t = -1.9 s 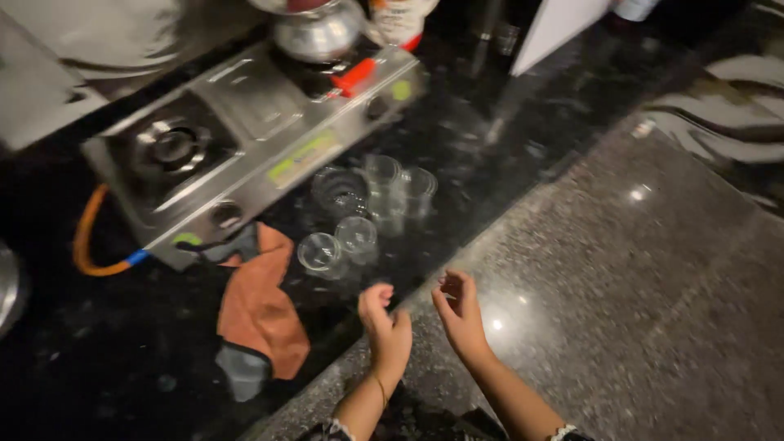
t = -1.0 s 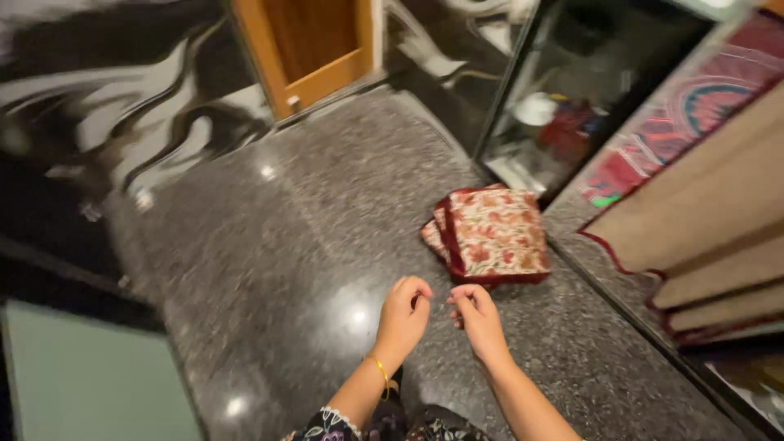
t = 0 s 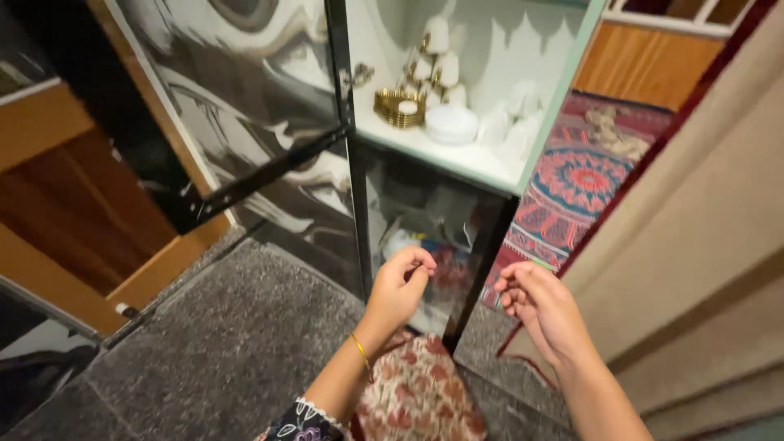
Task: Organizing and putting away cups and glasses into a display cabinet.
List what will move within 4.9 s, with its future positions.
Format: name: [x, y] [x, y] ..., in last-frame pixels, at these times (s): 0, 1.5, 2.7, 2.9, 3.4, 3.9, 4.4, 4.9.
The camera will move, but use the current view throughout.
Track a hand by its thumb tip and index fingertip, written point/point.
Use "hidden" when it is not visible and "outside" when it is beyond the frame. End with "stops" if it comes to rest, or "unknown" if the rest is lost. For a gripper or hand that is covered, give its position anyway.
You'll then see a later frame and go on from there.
clear drinking glass: hidden hidden outside outside outside [472, 213] [435, 433] hidden
left hand: [425, 267]/[430, 265] outside outside outside [430, 33]/outside [481, 245]/[449, 200] outside/[391, 409] outside
right hand: [522, 270]/[508, 274] outside outside outside outside/[452, 2] [486, 218]/[452, 219] [439, 388]/[394, 417] outside

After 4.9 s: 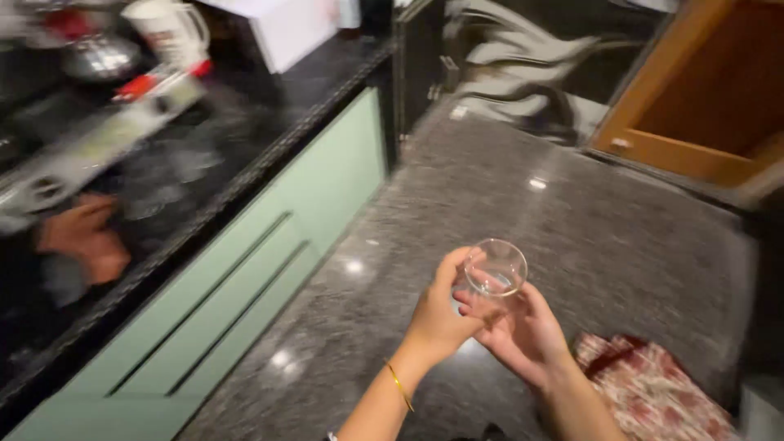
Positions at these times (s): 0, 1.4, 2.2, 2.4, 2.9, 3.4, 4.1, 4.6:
clear drinking glass: [492, 273] [165, 191] [160, 189] [160, 189] hidden hidden hidden hidden
left hand: [502, 312]/[474, 250] [157, 235]/[132, 227] [153, 234]/[130, 226] [176, 232]/[158, 222] [364, 271]/[363, 254] [663, 385]/[670, 367] outside outside
right hand: [517, 278]/[472, 273] [177, 215]/[187, 190] [196, 217]/[212, 186] [213, 208]/[223, 179] [384, 267]/[396, 256] [675, 364]/[692, 360] outside outside

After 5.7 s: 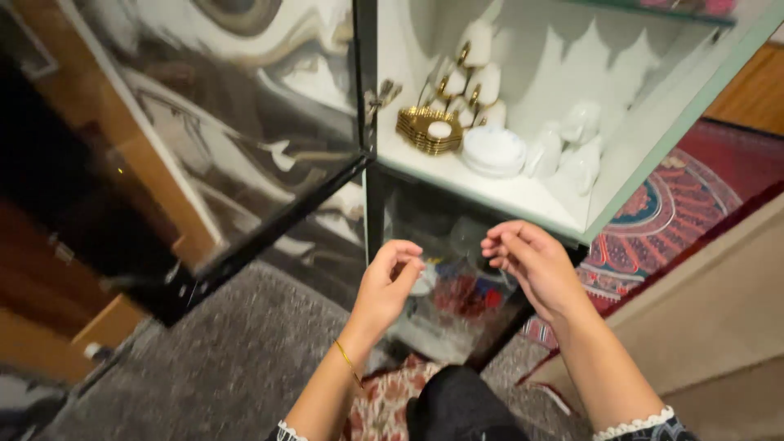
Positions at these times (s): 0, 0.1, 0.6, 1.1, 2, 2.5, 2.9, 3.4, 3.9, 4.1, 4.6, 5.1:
left hand: [417, 263]/[418, 253] [430, 220]/[430, 210] outside outside outside outside outside outside outside outside outside outside
right hand: [508, 234]/[493, 235] [519, 185]/[505, 187] outside outside outside outside outside outside outside [644, 18]/[641, 0] [626, 31]/[642, 3] [614, 36]/[638, 9]

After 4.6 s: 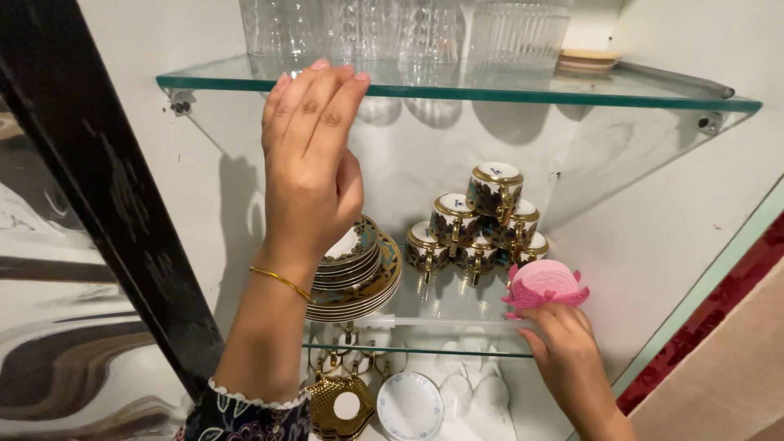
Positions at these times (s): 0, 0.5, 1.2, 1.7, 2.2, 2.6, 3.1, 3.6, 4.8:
thin gray straw: [674, 77] [674, 77] [674, 77] [668, 82] [759, 18] [712, 141] [562, 263] [554, 270] [466, 330]
left hand: [333, 146]/[362, 79] [334, 144]/[360, 80] [356, 151]/[364, 93] [357, 155]/[364, 94] [354, 156]/[361, 92] [358, 154]/[362, 89] [361, 145]/[369, 77] [361, 148]/[370, 79] [351, 150]/[368, 80]
right hand: [522, 333]/[526, 313] [513, 338]/[524, 317] [720, 157]/[744, 127] [726, 124]/[716, 103] outside outside [665, 309]/[661, 302] [650, 308]/[646, 302] [515, 341]/[511, 326]

